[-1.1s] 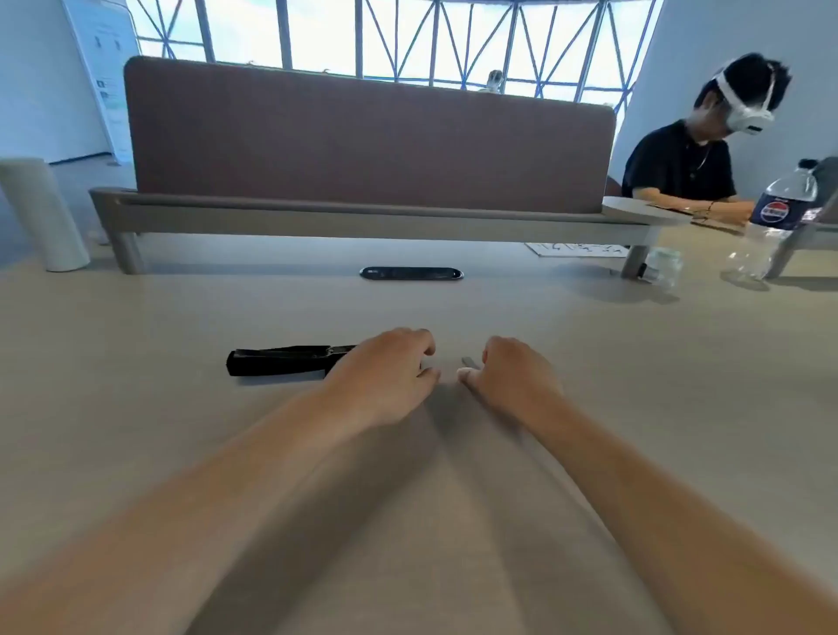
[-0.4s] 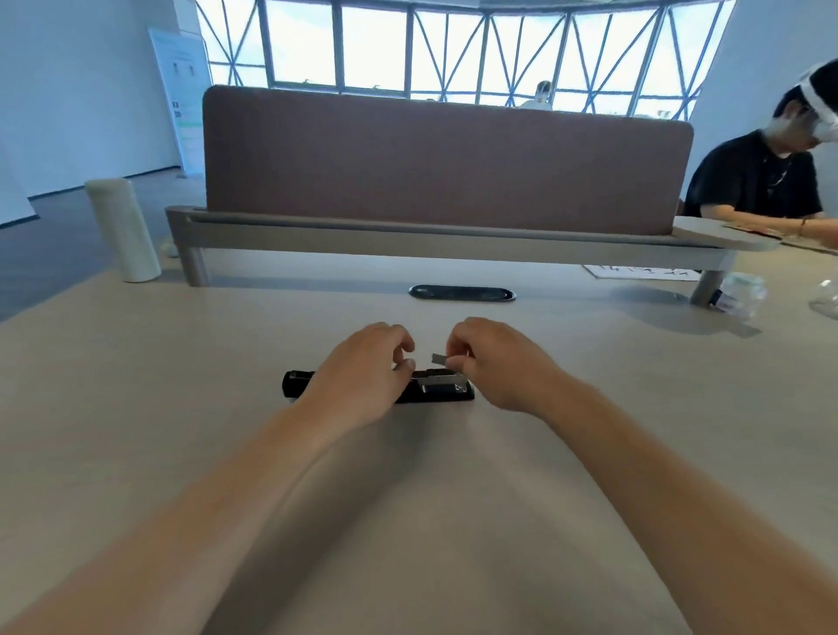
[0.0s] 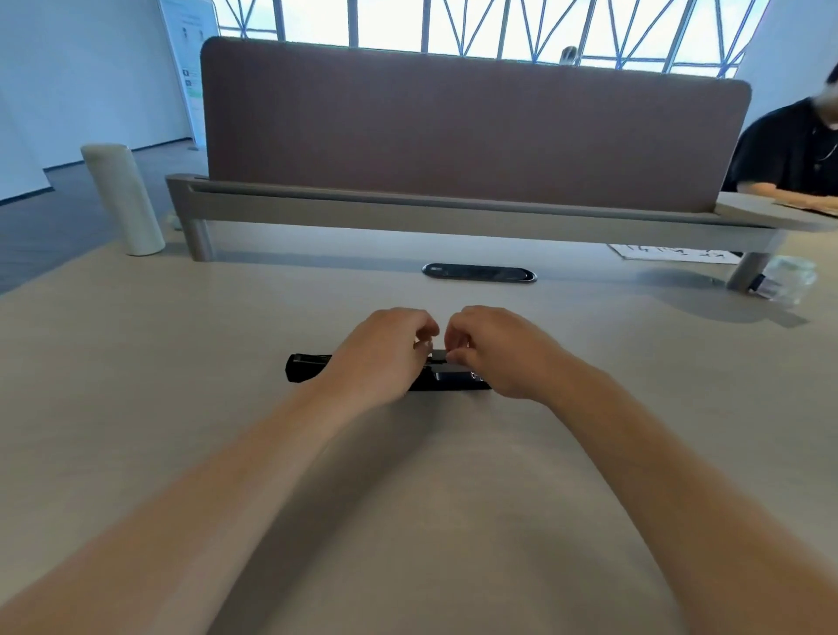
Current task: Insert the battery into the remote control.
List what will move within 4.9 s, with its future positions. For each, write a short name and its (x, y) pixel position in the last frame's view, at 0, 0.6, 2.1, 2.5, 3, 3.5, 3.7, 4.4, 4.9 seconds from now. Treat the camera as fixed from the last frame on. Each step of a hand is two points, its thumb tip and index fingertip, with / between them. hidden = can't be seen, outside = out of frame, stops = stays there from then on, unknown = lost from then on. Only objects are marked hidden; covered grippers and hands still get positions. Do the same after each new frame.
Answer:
silver strip of staples: (440, 355) (447, 359) (451, 366) stops
left hand: (425, 332)/(435, 324) (434, 344)/(445, 337) (443, 360)/(443, 360) (440, 355)/(438, 353) (438, 369)/(446, 368) (429, 361)/(456, 360) (426, 355)/(456, 346) (425, 353)/(444, 358) (379, 359)/(366, 327)
right hand: (447, 349)/(449, 348) (454, 353)/(456, 353) (458, 363)/(459, 361) (459, 372)/(463, 356) (472, 374)/(472, 366) (470, 372)/(468, 363) (470, 370)/(468, 362) (471, 369)/(467, 360) (476, 380)/(478, 370)

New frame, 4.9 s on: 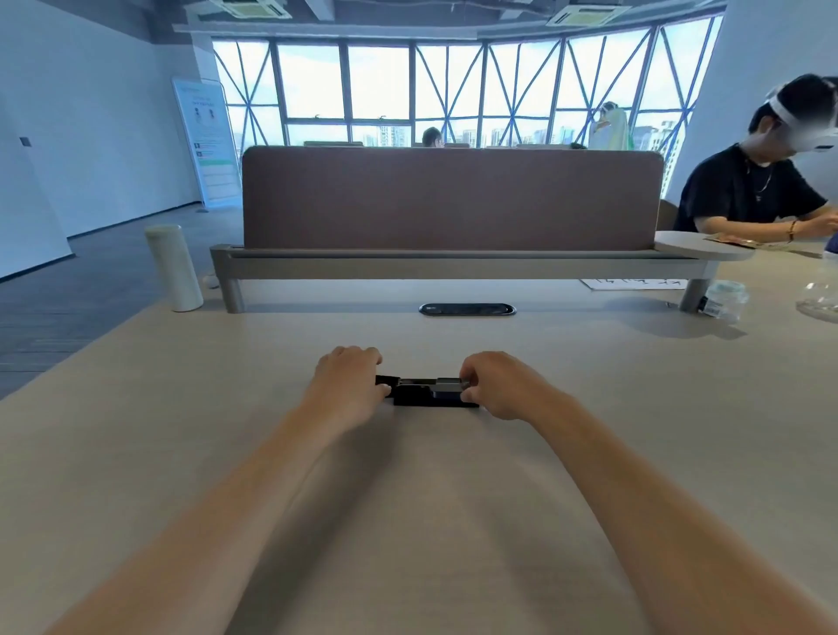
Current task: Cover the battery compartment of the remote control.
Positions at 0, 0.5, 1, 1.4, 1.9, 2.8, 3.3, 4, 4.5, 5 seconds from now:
black stapler: (414, 391) (414, 394) (416, 381) (419, 395) (446, 384) (458, 389) (460, 392) (416, 396) (286, 339) (264, 307)
left hand: (388, 380)/(377, 357) (360, 388)/(359, 367) (367, 365)/(363, 350) (385, 362)/(388, 336) (443, 377)/(450, 352) (442, 394)/(453, 379) (443, 395)/(452, 382) (396, 401)/(395, 380) (281, 351)/(284, 335) (258, 326)/(263, 317)
right hand: (464, 393)/(466, 386) (468, 392)/(466, 393) (469, 389)/(470, 388) (462, 394)/(462, 388) (459, 397)/(466, 401) (457, 397)/(471, 395) (457, 397)/(472, 394) (440, 402)/(452, 394) (332, 349)/(342, 347) (299, 320)/(305, 316)

